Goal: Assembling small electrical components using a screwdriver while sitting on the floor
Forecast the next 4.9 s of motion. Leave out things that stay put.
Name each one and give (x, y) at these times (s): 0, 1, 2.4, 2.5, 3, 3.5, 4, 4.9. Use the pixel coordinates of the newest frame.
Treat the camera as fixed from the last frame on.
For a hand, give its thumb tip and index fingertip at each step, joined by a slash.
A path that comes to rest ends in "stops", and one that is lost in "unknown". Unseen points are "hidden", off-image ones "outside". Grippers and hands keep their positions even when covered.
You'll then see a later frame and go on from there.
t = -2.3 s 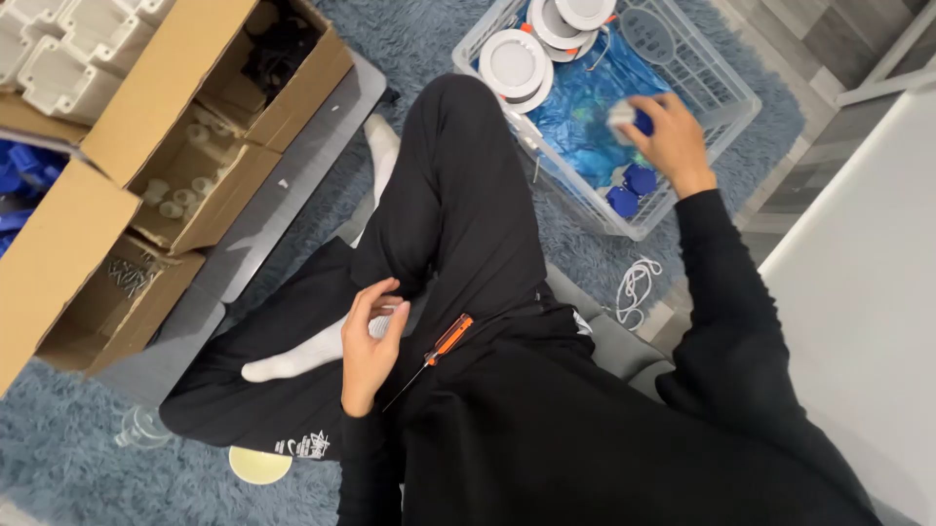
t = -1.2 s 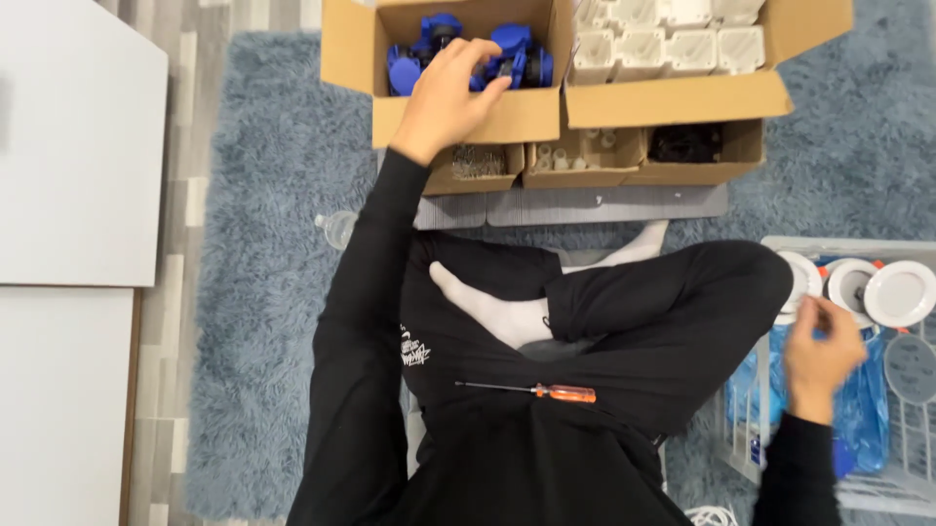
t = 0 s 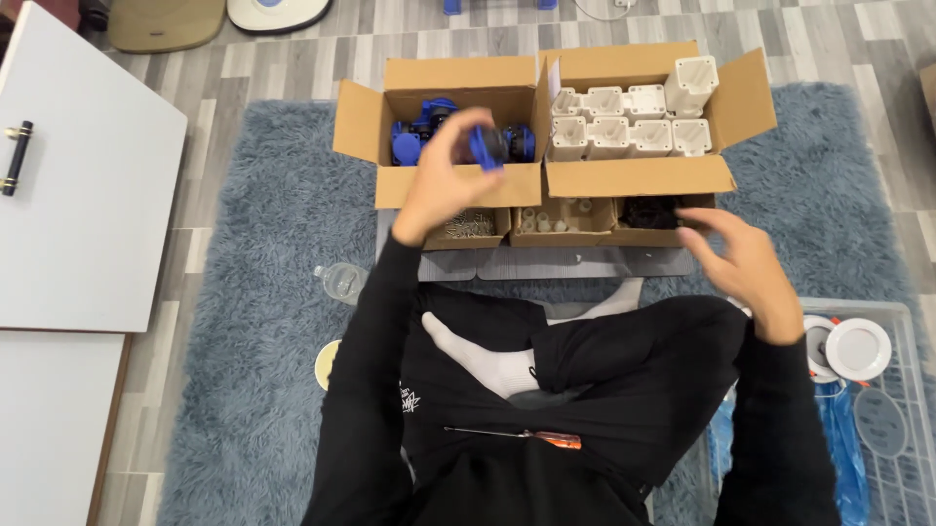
blue socket insert with lid: (486, 148) (526, 283) (529, 270) stops
black rubber gasket: hidden hidden (605, 249) (573, 268) (541, 279) (535, 274) stops
left hand: (498, 181)/(490, 117) (534, 302)/(530, 259) (540, 284)/(531, 257) (541, 283)/(537, 257) (525, 280)/(528, 277) stops
right hand: (686, 238)/(685, 215) (624, 212)/(643, 209) (621, 253)/(624, 237) (595, 269)/(594, 263) (554, 282)/(551, 277) (553, 277)/(555, 263) (544, 280)/(542, 273) (545, 273)/(543, 274)

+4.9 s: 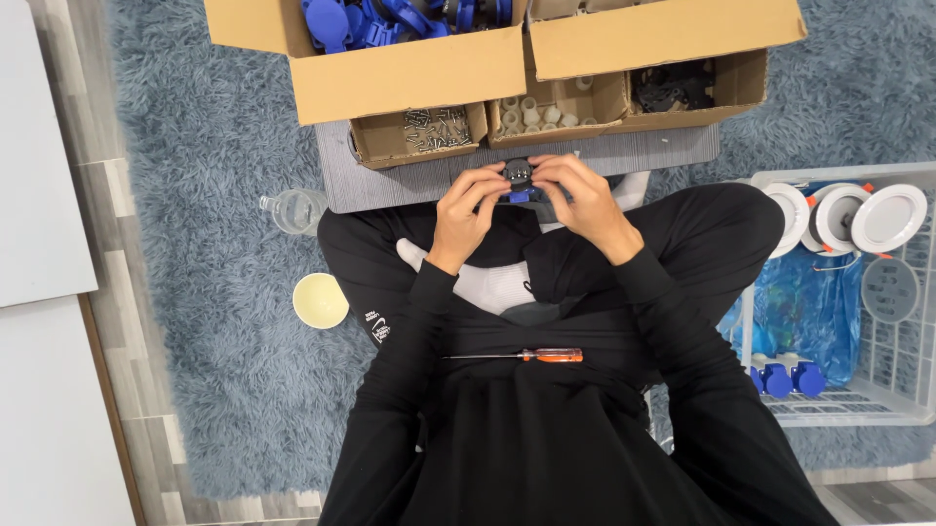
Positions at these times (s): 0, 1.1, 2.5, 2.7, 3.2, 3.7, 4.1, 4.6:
blue socket insert with lid: (518, 180) (515, 179) (508, 191) (504, 204) (474, 213) (502, 230) stops
black rubber gasket: (518, 172) (515, 180) (509, 191) (506, 202) (477, 209) hidden hidden hidden
white socket housing: hidden hidden hidden outside outside (538, 224) (529, 215) (526, 212)
left hand: (505, 184)/(511, 183) (530, 201)/(500, 160) (522, 211)/(499, 168) (517, 226)/(497, 180) (497, 239)/(449, 197) (526, 258)/(492, 200) (525, 255)/(487, 204) (529, 255)/(496, 205)
right hand: (535, 176)/(532, 178) (540, 186)/(531, 185) (637, 65)/(635, 55) outside outside (526, 252)/(527, 209) (523, 240)/(526, 205) (518, 243)/(520, 210)

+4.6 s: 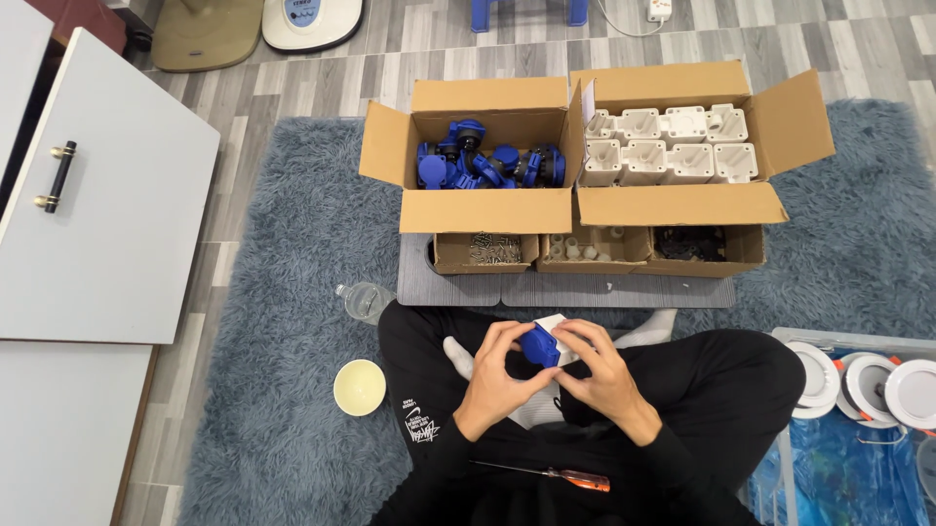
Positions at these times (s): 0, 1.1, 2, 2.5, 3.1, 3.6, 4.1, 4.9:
blue socket insert with lid: (538, 346) (497, 352) (499, 358) (496, 355) (489, 350) (500, 353) (512, 361) (539, 404)
white socket housing: (557, 338) (517, 343) (519, 349) (517, 346) (511, 343) (518, 346) (519, 344) (542, 382)
small white threaded plug: hidden hidden hidden hidden (533, 348) (536, 347) (541, 351) (561, 379)
left hand: (557, 372)/(533, 326) (508, 340)/(512, 313) (516, 357)/(516, 325) (510, 350)/(514, 325) (503, 334)/(508, 319) (512, 340)/(513, 322) (544, 363)/(525, 330) (564, 421)/(544, 364)
right hand: (548, 363)/(553, 332) (586, 254)/(583, 240) (585, 249)/(576, 241) (599, 237)/(590, 228) (538, 358)/(534, 341) (541, 358)/(534, 348) (547, 357)/(542, 349) (563, 389)/(557, 379)

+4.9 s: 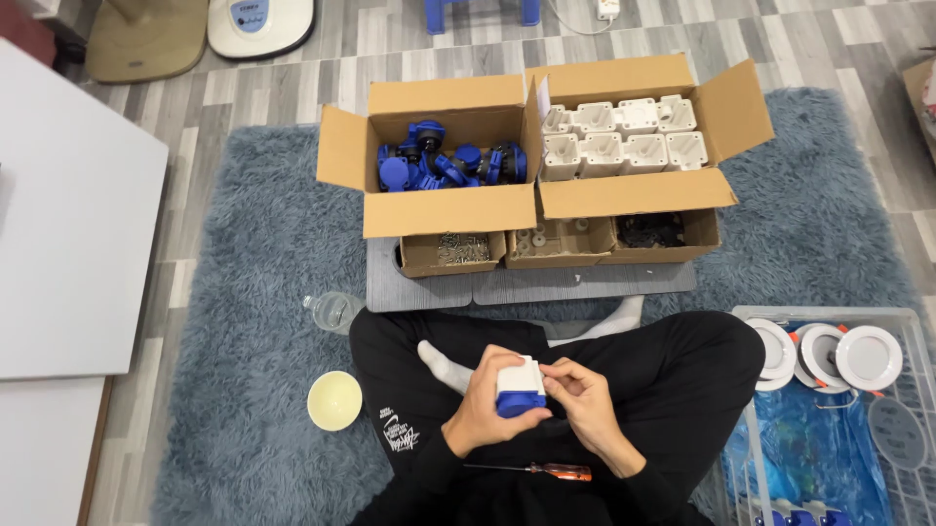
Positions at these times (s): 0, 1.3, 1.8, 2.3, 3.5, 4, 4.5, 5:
blue socket insert with lid: (519, 400) (562, 437) (495, 311) (512, 290) (513, 279) stops
white socket housing: (521, 378) (569, 418) (514, 305) (505, 306) (508, 295) stops
orange-handled screwdriver: (544, 469) (544, 469) (547, 468) (572, 433) (536, 244) (570, 238) (593, 235) (596, 235)
left hand: (545, 415)/(521, 360) (576, 459)/(581, 414) (513, 309)/(506, 289) (528, 311)/(512, 273) (499, 283)/(472, 261) (470, 251)/(468, 236) (466, 252)/(468, 240) (457, 254)/(459, 245)
right hand: (544, 383)/(537, 375) (568, 418)/(557, 430) (561, 480)/(555, 462) (580, 441)/(573, 424) (534, 241)/(548, 227) (612, 223)/(621, 212) (648, 218)/(649, 208) (656, 218)/(659, 208)

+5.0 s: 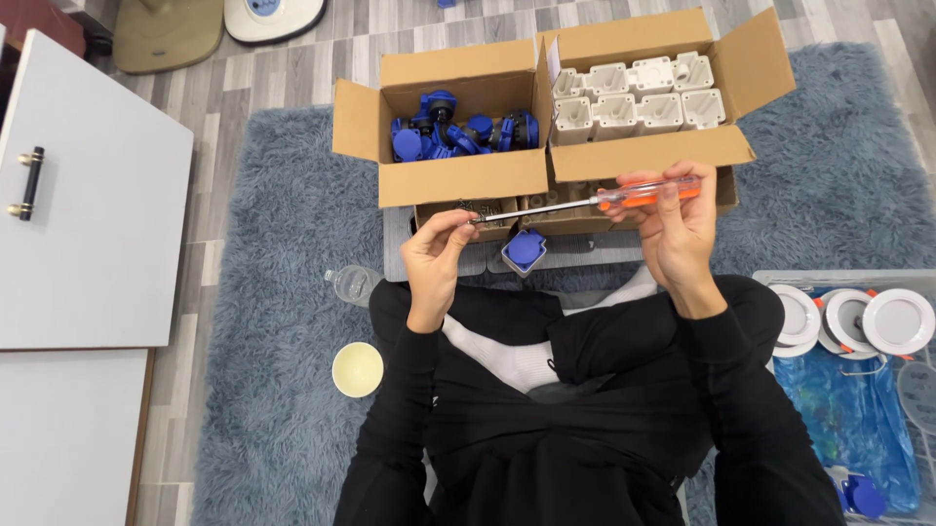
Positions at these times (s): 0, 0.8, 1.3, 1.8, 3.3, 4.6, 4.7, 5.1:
orange-handled screwdriver: (611, 199) (609, 190) (577, 189) (560, 204) (553, 202) (559, 200) stops
small metal screw: (475, 221) (546, 245) (541, 242) hidden hidden hidden hidden hidden
left hand: (470, 225)/(472, 216) (535, 275)/(520, 243) (538, 272)/(522, 237) (550, 280)/(530, 243) (551, 281)/(524, 250) stops
right hand: (673, 182)/(677, 172) (630, 190)/(664, 132) (587, 197)/(599, 139) (579, 201)/(559, 150) (566, 208)/(535, 155) (574, 205)/(543, 142) (581, 205)/(542, 149) (543, 198)/(542, 149)

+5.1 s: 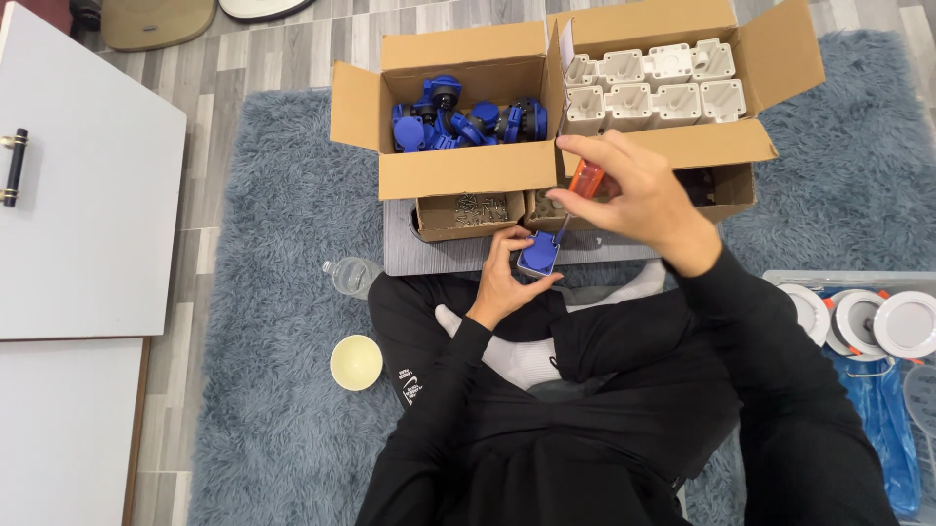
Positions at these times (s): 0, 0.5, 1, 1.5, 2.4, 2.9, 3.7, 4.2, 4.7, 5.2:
orange-handled screwdriver: (578, 193) (574, 199) (576, 197) (579, 197) (577, 196) (575, 196) (581, 200) (598, 198) (609, 195) (616, 199)
left hand: (558, 274)/(530, 242) (558, 273)/(529, 242) (559, 275)/(528, 242) (558, 273)/(528, 242) (557, 273)/(528, 241) (556, 274)/(530, 241) (516, 240)/(488, 223) (483, 210)/(487, 201) (469, 204)/(474, 200) (478, 217)/(482, 212)
right hand: (555, 190)/(556, 138) (571, 206)/(550, 151) (556, 208)/(550, 150) (552, 200)/(549, 153) (563, 203)/(567, 148) (592, 197)/(622, 157) (608, 197)/(633, 176) (639, 193)/(666, 174) (653, 191)/(680, 173) (663, 195)/(689, 176)

